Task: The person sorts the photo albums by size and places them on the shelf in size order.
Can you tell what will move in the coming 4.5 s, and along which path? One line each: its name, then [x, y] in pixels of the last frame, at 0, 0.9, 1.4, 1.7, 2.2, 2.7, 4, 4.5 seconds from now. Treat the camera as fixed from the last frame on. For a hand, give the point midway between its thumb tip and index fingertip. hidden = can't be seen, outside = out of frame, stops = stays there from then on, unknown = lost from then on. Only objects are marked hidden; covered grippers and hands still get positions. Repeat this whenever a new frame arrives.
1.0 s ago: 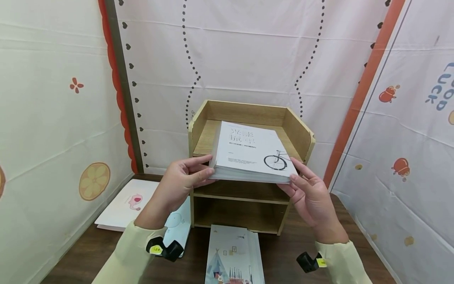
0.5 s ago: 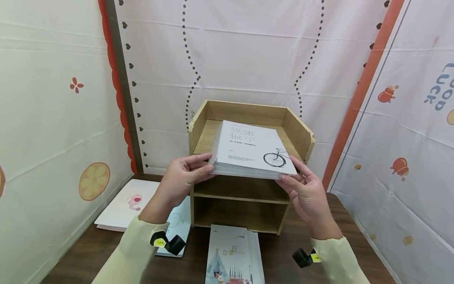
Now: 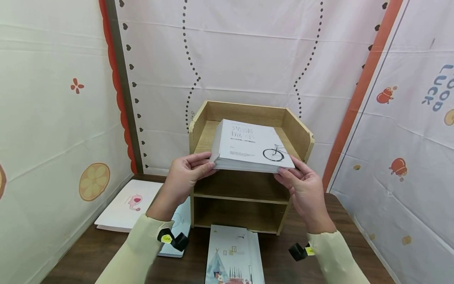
stack of white bicycle-cover albums: [250, 145] [248, 140] [248, 138] [248, 137] stops
left hand: [210, 160] [209, 157] [209, 156] [209, 155] [210, 154] [210, 153] [199, 197] [193, 217]
right hand: [282, 161] [274, 162] [273, 161] [273, 160] [272, 160] [271, 158] [249, 198] [243, 214]

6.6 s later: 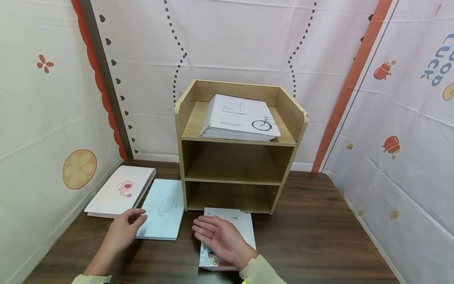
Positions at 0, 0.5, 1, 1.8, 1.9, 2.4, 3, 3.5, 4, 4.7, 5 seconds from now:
right hand: [199, 218] [192, 218] [182, 216] [180, 216] unknown

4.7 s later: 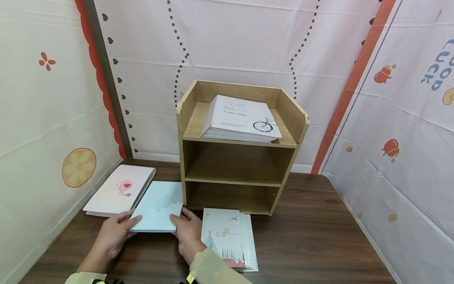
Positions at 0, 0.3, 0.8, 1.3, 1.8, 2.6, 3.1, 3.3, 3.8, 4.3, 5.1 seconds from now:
light blue whale album: [159, 206] [159, 207] [158, 206] [157, 206] [156, 206] [156, 207] [154, 209] [153, 209] [151, 211] [148, 213] [145, 214]
left hand: [135, 215] [134, 215] [134, 215] [133, 216] [133, 215] [132, 216] [129, 218] [127, 219] [124, 222] [122, 223] [113, 228]
right hand: [171, 212] [170, 214] [169, 214] [170, 214] [169, 214] [169, 214] [168, 216] [167, 217] [166, 219] [165, 222] [164, 224]

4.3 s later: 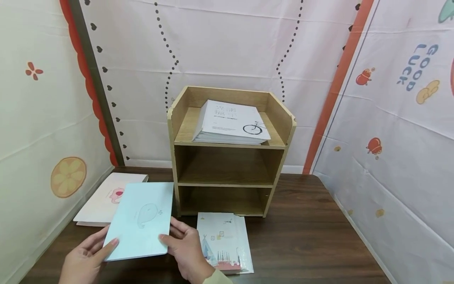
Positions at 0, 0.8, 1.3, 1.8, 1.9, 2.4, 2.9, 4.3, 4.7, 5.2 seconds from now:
light blue whale album: [142, 219] [138, 220] [135, 219] [136, 221] [136, 222] [135, 226] [134, 228] [157, 224] [166, 221] [173, 219]
left hand: [114, 231] [106, 236] [102, 234] [100, 240] [99, 241] [97, 244] [94, 247] [121, 242] [131, 240] [139, 239]
right hand: [159, 227] [158, 230] [156, 229] [158, 232] [158, 233] [159, 238] [158, 241] [180, 240] [189, 238] [195, 237]

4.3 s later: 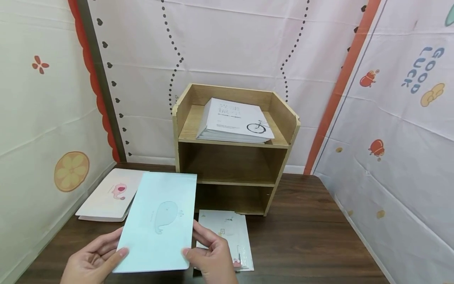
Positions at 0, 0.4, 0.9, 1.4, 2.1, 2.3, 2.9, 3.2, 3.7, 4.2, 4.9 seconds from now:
light blue whale album: [160, 220] [169, 217] [176, 216] [182, 214] [192, 212] [194, 212] [203, 209] [207, 207] [207, 203] [205, 198] [205, 196]
left hand: [124, 237] [133, 235] [142, 234] [149, 235] [160, 232] [162, 232] [171, 228] [175, 226] [178, 219] [177, 213] [177, 210]
right hand: [183, 236] [191, 235] [198, 233] [206, 233] [217, 232] [218, 232] [227, 230] [229, 227] [229, 219] [225, 213] [225, 208]

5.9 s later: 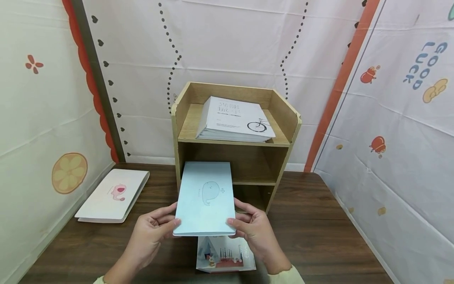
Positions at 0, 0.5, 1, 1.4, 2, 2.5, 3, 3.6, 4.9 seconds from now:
light blue whale album: [206, 196] [206, 194] [206, 190] [205, 189] [206, 186] [205, 185] [205, 183] [205, 181] [205, 174]
left hand: [176, 212] [176, 209] [177, 206] [178, 205] [177, 201] [177, 199] [177, 197] [177, 193] [178, 187]
right hand: [227, 211] [227, 206] [227, 204] [228, 202] [226, 199] [225, 197] [225, 195] [224, 193] [224, 186]

